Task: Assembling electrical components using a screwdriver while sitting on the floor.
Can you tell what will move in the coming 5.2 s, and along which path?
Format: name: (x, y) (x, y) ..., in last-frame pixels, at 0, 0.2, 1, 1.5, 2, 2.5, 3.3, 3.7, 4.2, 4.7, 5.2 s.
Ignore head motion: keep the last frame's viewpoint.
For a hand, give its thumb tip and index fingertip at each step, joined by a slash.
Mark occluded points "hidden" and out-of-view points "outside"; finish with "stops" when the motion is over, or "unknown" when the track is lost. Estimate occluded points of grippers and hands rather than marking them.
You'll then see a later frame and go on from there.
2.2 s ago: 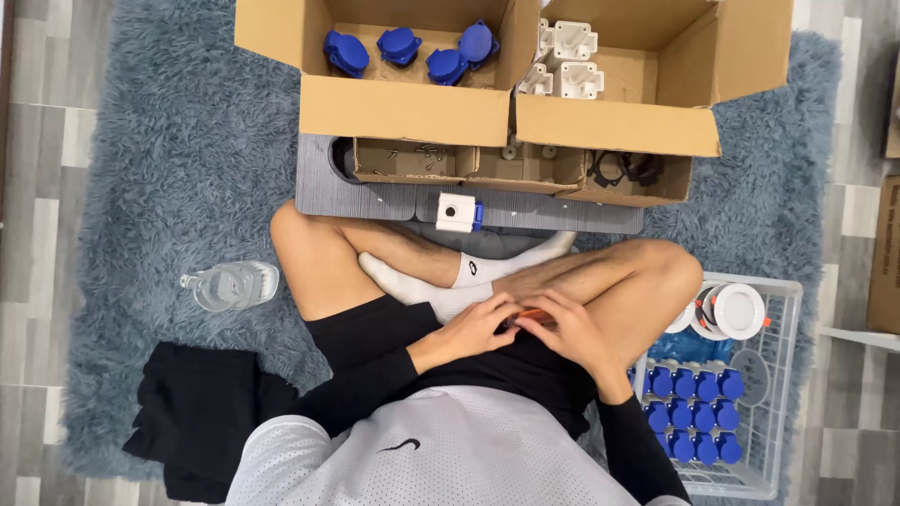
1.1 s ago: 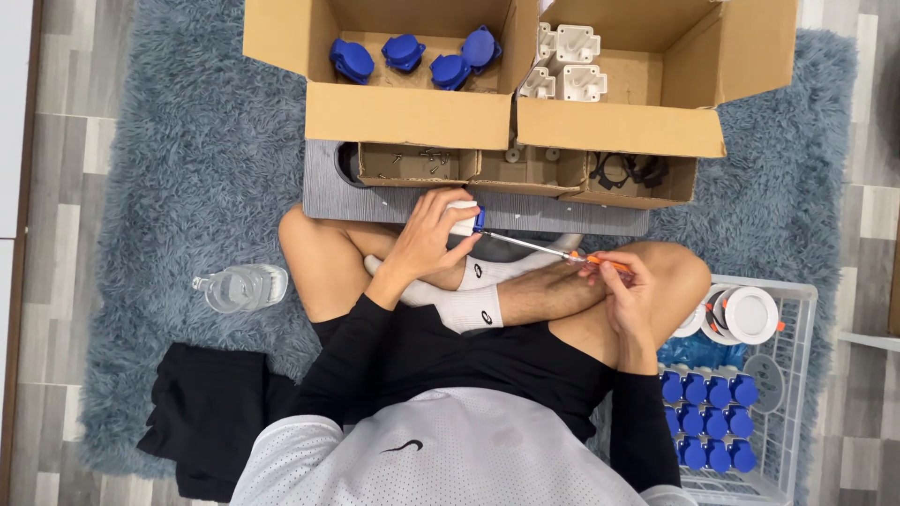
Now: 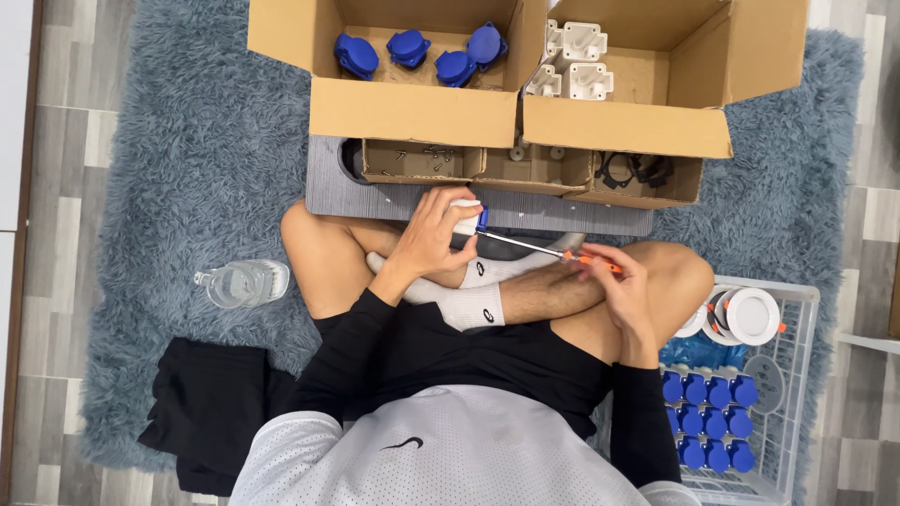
left hand: (478, 237)/(479, 211) (473, 238)/(479, 210) (471, 236)/(478, 207) (470, 239)/(477, 208) (470, 237)/(477, 207) (470, 236)/(476, 208) (476, 238)/(478, 208) (477, 237)/(478, 208) (486, 239)/(479, 209) (495, 237)/(496, 223) (495, 234)/(497, 227)

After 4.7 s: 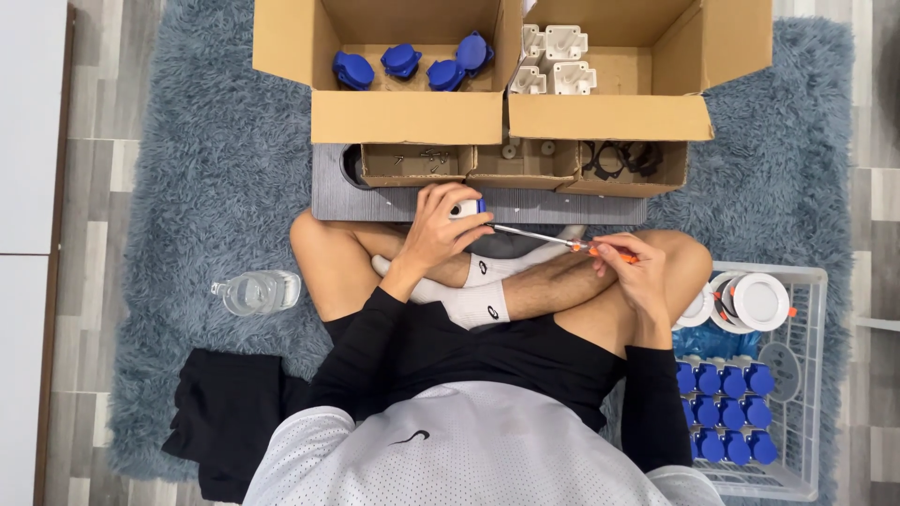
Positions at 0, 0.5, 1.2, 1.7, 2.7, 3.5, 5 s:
left hand: (492, 230)/(492, 217) (491, 227)/(492, 220) (436, 176)/(440, 162) (472, 227)/(473, 185) (481, 236)/(481, 223) (481, 228)/(478, 224) (481, 222)/(482, 212)

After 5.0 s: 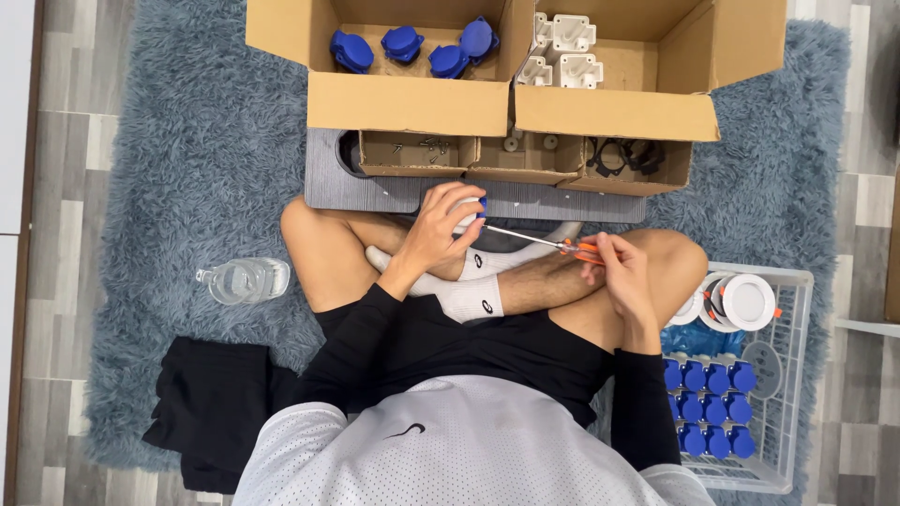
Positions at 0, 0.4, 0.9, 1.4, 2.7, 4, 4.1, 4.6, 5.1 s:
right hand: (603, 234)/(585, 239) (593, 246)/(589, 235) (598, 240)/(588, 237) (600, 243)/(593, 235) (606, 237)/(590, 240) (601, 250)/(607, 234) (599, 252)/(605, 232) (603, 250)/(606, 240) (609, 245)/(602, 242)

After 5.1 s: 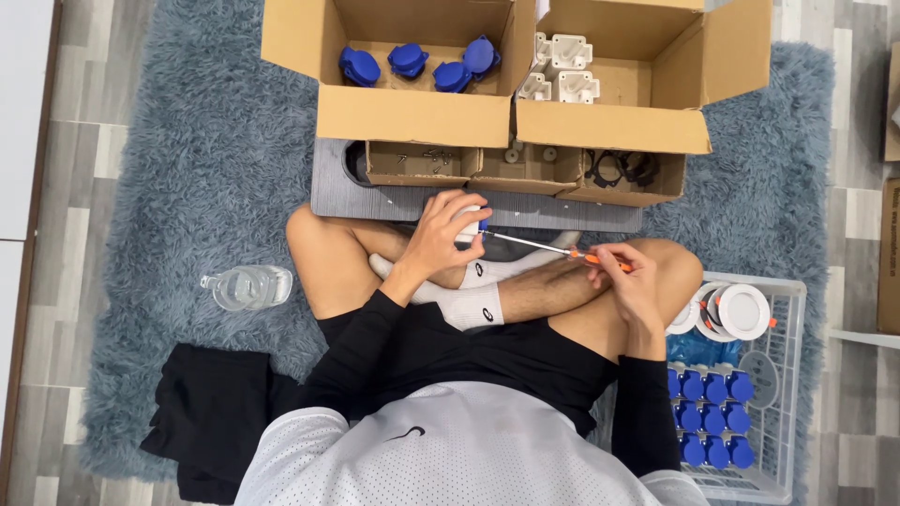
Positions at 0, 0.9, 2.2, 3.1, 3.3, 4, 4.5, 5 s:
orange-handled screwdriver: (564, 252) (572, 256) (634, 299) (582, 239) (569, 242) (561, 241) stops
left hand: (480, 236)/(492, 213) (484, 232)/(491, 217) (485, 235)/(485, 194) (480, 235)/(487, 201) (484, 230)/(489, 213) stops
right hand: (602, 250)/(596, 247) (598, 273)/(603, 267) (669, 325)/(668, 312) (629, 257)/(626, 242) (619, 256)/(615, 242) (607, 246)/(602, 238) (604, 240)/(598, 232) (587, 247)/(585, 237)

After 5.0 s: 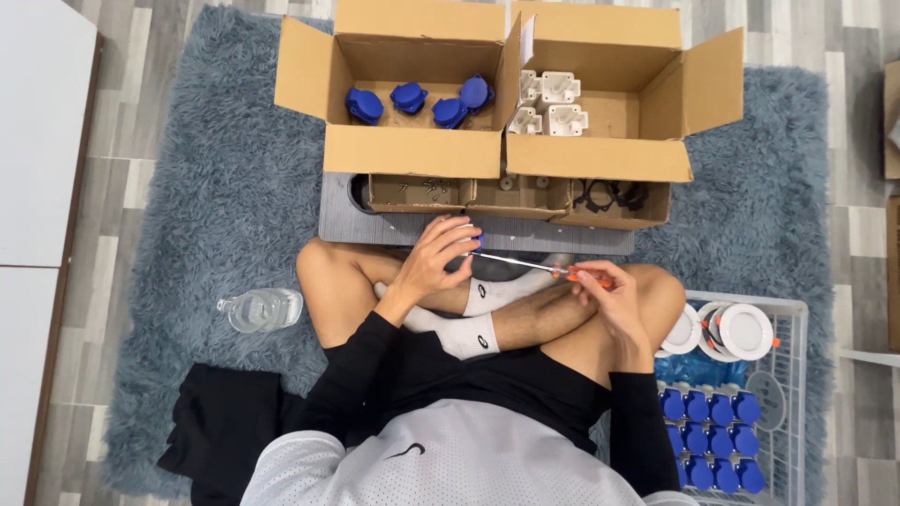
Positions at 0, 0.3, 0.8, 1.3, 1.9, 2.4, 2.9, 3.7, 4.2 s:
orange-handled screwdriver: (550, 268) (547, 271) (547, 271) (550, 270) (559, 268) (564, 269) (572, 268) (564, 261) (560, 262)
left hand: (473, 256)/(480, 245) (473, 256)/(480, 246) (469, 257)/(479, 246) (471, 256)/(479, 247) (475, 252)/(481, 243) (478, 251)/(484, 245) (454, 225)/(458, 222) (475, 252)/(469, 219) (470, 255)/(476, 226)
right hand: (579, 274)/(577, 264) (591, 263)/(571, 262) (578, 271)/(571, 266) (580, 275)/(580, 263) (596, 270)/(590, 264) (603, 271)/(597, 266) (614, 271)/(604, 265) (603, 276)/(599, 264) (612, 269)/(601, 259)

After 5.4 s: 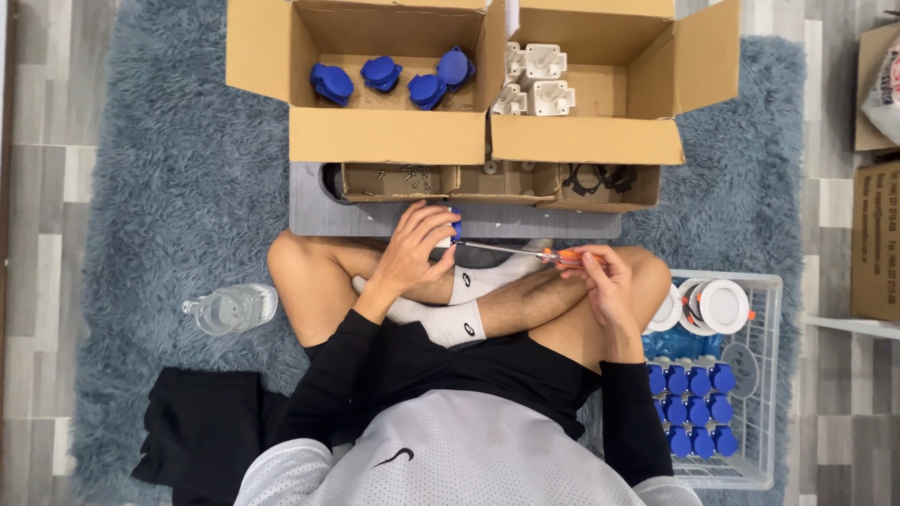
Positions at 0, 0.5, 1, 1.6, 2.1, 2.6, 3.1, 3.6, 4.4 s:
right hand: (588, 253)/(578, 249) (581, 250)/(571, 245) (584, 250)/(571, 246) (566, 264)/(568, 250) (568, 254)/(567, 239) (569, 250)/(563, 244) (572, 250)/(562, 253) (575, 255)/(570, 250) (577, 258)/(571, 254)

